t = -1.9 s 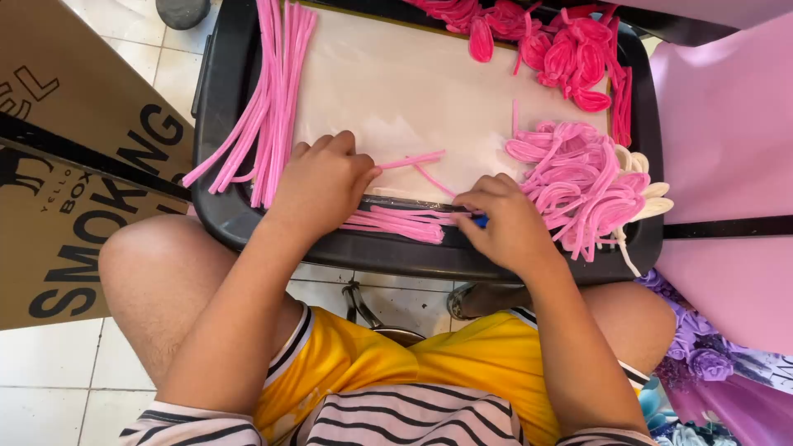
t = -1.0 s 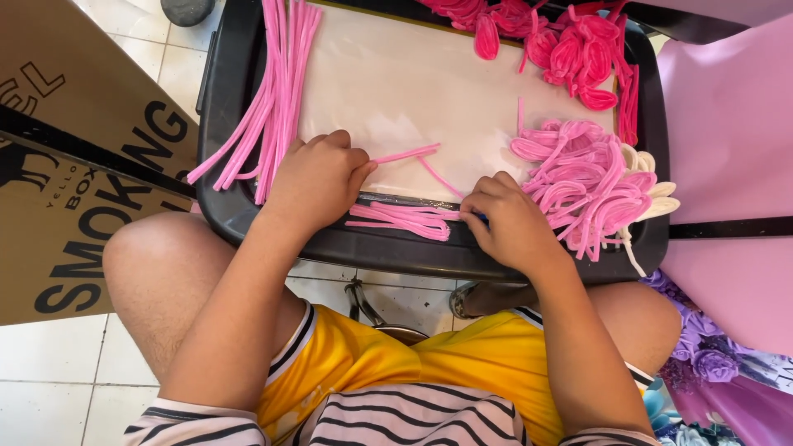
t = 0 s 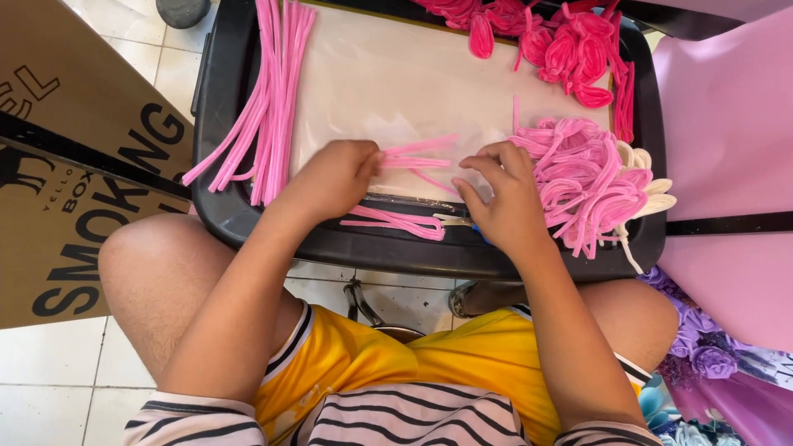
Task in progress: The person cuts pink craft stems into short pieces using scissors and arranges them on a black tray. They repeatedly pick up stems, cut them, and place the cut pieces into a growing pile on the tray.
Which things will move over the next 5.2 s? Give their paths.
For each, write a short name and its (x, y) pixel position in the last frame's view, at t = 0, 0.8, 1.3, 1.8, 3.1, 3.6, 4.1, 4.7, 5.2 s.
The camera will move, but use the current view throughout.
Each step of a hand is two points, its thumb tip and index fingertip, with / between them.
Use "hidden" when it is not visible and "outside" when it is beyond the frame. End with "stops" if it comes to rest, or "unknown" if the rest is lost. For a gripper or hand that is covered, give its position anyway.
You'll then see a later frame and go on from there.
folded pink craft stem: (403, 164) (387, 172) stops
short pink stem piece: (435, 182) (459, 157) (466, 188) (453, 220) hidden hidden hidden hidden hidden
long pink craft stem: hidden hidden hidden (347, 75) (480, 214) (446, 212) (446, 202) (418, 187) (419, 166)
left hand: (376, 156)/(377, 173) (352, 158)/(342, 137) (267, 123)/(269, 122) (318, 113)/(325, 110) (444, 231)/(447, 226) (451, 215)/(448, 234) (442, 221)/(447, 212) (408, 151)/(413, 148) (383, 127)/(386, 120)
right hand: (460, 181)/(465, 168) (489, 188)/(491, 183) (503, 212)/(499, 209) (475, 221)/(471, 214) (519, 161)/(508, 161) (446, 190)/(439, 176) (444, 194)/(433, 189) (435, 214)/(438, 235) (450, 194)/(466, 223)

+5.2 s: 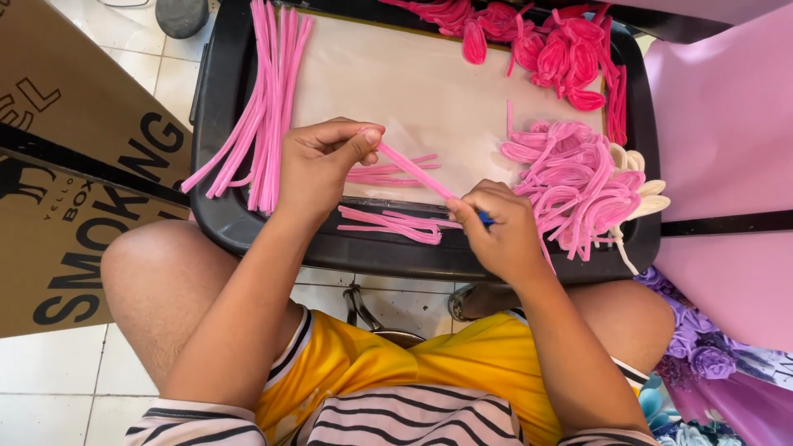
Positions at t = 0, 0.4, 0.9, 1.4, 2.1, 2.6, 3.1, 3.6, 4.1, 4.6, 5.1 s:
long pink craft stem: (414, 171) (344, 157) (370, 161) (387, 164) (387, 164) hidden hidden hidden hidden hidden hidden
long pink craft stem: hidden hidden hidden hidden hidden (360, 113) (400, 144) (380, 198) (451, 215) (448, 213) (450, 203)
left hand: (378, 133)/(380, 127) (346, 131)/(348, 128) (432, 167)/(433, 156) (260, 140)/(258, 140) (253, 114)/(247, 123) (354, 146)/(359, 146) (402, 166)/(408, 175) (359, 126)/(379, 126) (454, 188)/(471, 181) (447, 196)/(468, 206) (435, 187)/(439, 161)
right hand: (445, 199)/(461, 227) (466, 187)/(462, 190) (466, 192)/(461, 197) (467, 195)/(464, 200) (461, 200)/(458, 206) (440, 208)/(437, 191) (411, 230)/(398, 220) (414, 303)/(403, 310) (455, 182)/(450, 166) (444, 190)/(437, 177) (448, 193)/(440, 193)

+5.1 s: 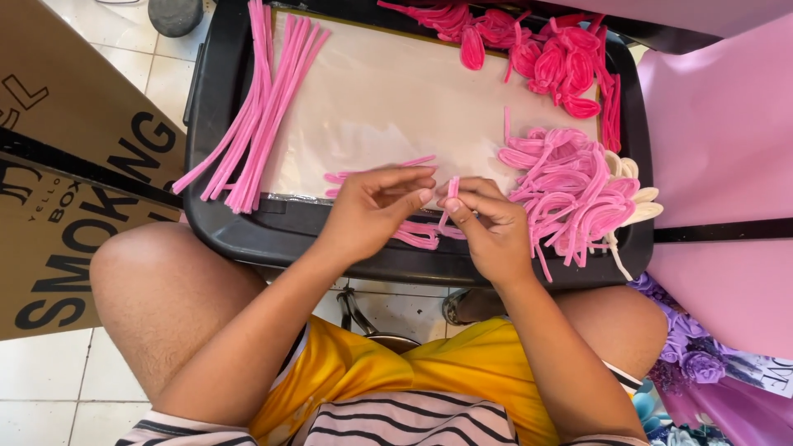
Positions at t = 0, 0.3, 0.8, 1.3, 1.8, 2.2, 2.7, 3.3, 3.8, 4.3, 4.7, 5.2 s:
long pink craft stem: (447, 211) (443, 237) (397, 186) (386, 174) (377, 163) stops
long pink craft stem: hidden hidden hidden hidden hidden hidden hidden hidden hidden hidden (257, 124) (337, 145)
left hand: (433, 194)/(437, 168) (441, 195)/(448, 193) (374, 128)/(381, 128) (405, 148)/(405, 148) (284, 119)/(277, 124) (266, 139)/(273, 143) (263, 144)/(264, 143) (265, 140)/(260, 148) (263, 148)/(254, 162) (254, 157)/(249, 167) (256, 145)/(260, 161) (348, 164)/(356, 154)
right hand: (446, 201)/(438, 200) (440, 207)/(431, 235) (421, 233)/(440, 260) (447, 211)/(458, 243) (439, 220)/(451, 239) (436, 219)/(447, 242) (435, 221)/(449, 242) (432, 223)/(445, 246) (430, 226)/(440, 248) (428, 229)/(440, 248) (426, 231)/(437, 250) (416, 232)/(417, 217)

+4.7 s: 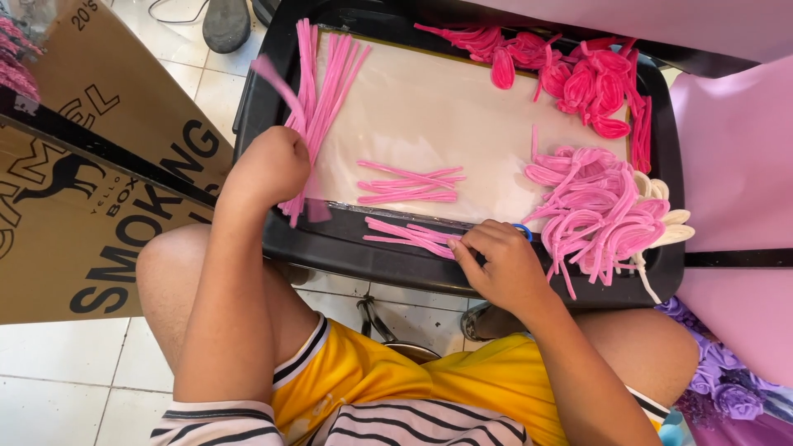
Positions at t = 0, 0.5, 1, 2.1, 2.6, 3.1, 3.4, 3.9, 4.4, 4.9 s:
long pink craft stem: (299, 134) (373, 156) (416, 149) (464, 241) (458, 230) (460, 235) (465, 238) (470, 242) (466, 250) (466, 253)
left hand: (296, 153)/(299, 168) (381, 174)/(389, 165) (419, 176)/(432, 175) (459, 203)/(474, 202) (466, 209)/(474, 200) (465, 216)/(472, 208) (471, 221)/(484, 218) (469, 230)/(482, 235) (473, 230)/(485, 242) (474, 218)/(478, 238)
right hand: (452, 241)/(462, 260) (443, 241)/(445, 227) (435, 271)/(426, 260) (458, 217)/(453, 227) (463, 212)/(455, 231) (468, 215)/(471, 201) (467, 211)/(465, 205) (475, 206)/(471, 206) (471, 212)/(469, 211) (484, 209)/(478, 214)

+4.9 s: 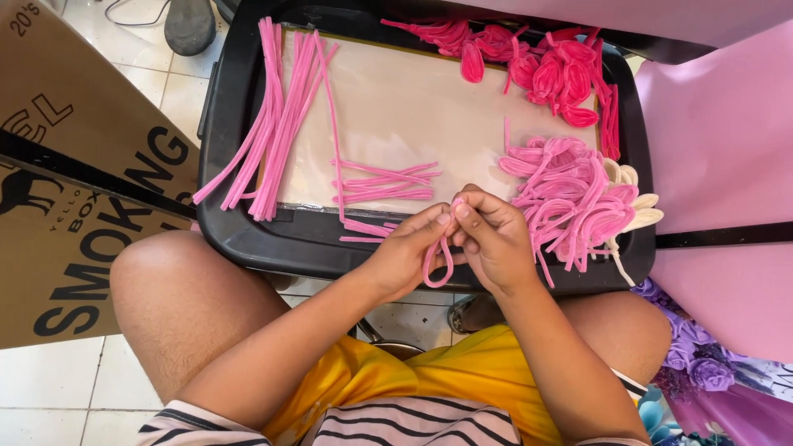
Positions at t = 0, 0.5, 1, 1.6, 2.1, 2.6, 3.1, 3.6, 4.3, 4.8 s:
long pink craft stem: (440, 248) (507, 213) (445, 204) (399, 199) (403, 193) (403, 193) (403, 193) (403, 193) hidden hidden
long pink craft stem: (335, 124) (335, 124) (335, 124) (335, 124) (341, 120) (253, 112) stops
folded pink craft stem: hidden hidden hidden hidden hidden (390, 227) (408, 231) (400, 228) (430, 221) (403, 188)
left hand: (450, 212)/(455, 231) (475, 243)/(462, 282) (417, 219)/(397, 223) (383, 186)/(367, 193) (343, 170)/(326, 170) (286, 153)/(263, 138) (382, 227)/(379, 220) (365, 235)/(363, 227) (402, 218)/(405, 220) (358, 194)/(362, 193)
right hand: (460, 203)/(454, 208) (552, 172)/(543, 171) (493, 186)/(530, 140) (428, 213)/(426, 212) (443, 203)/(442, 204) (430, 190)/(436, 194) (438, 248)/(435, 233) (457, 224)/(453, 223) (449, 232)/(443, 232) (457, 229)/(450, 227)

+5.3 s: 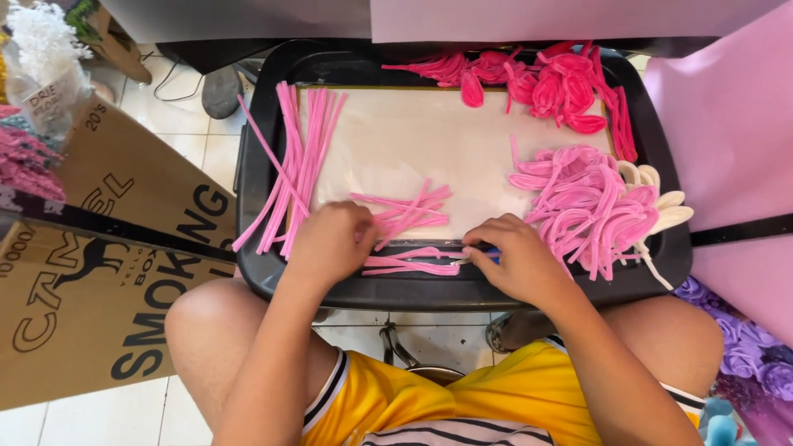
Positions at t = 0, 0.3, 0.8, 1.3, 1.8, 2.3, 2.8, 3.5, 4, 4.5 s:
long pink craft stem: (275, 165) (274, 165) (348, 161) (439, 197) (417, 270) (453, 256) (451, 268) (441, 270) (405, 191) (387, 197)
left hand: (373, 231)/(369, 234) (292, 208)/(283, 215) (349, 211)/(361, 201) (434, 234)/(441, 235) (395, 204)/(415, 211) (458, 234)/(459, 268) (450, 248)/(449, 280) (448, 233)/(457, 250) (408, 182)/(420, 198) (382, 185)/(396, 202)
right hand: (470, 250)/(461, 245) (468, 245)/(463, 241) (449, 246)/(441, 231) (432, 267)/(423, 262) (440, 278)/(440, 283) (452, 230)/(450, 236) (444, 244)/(442, 239) (455, 230)/(451, 235) (443, 201)/(443, 186) (440, 219)/(436, 207)

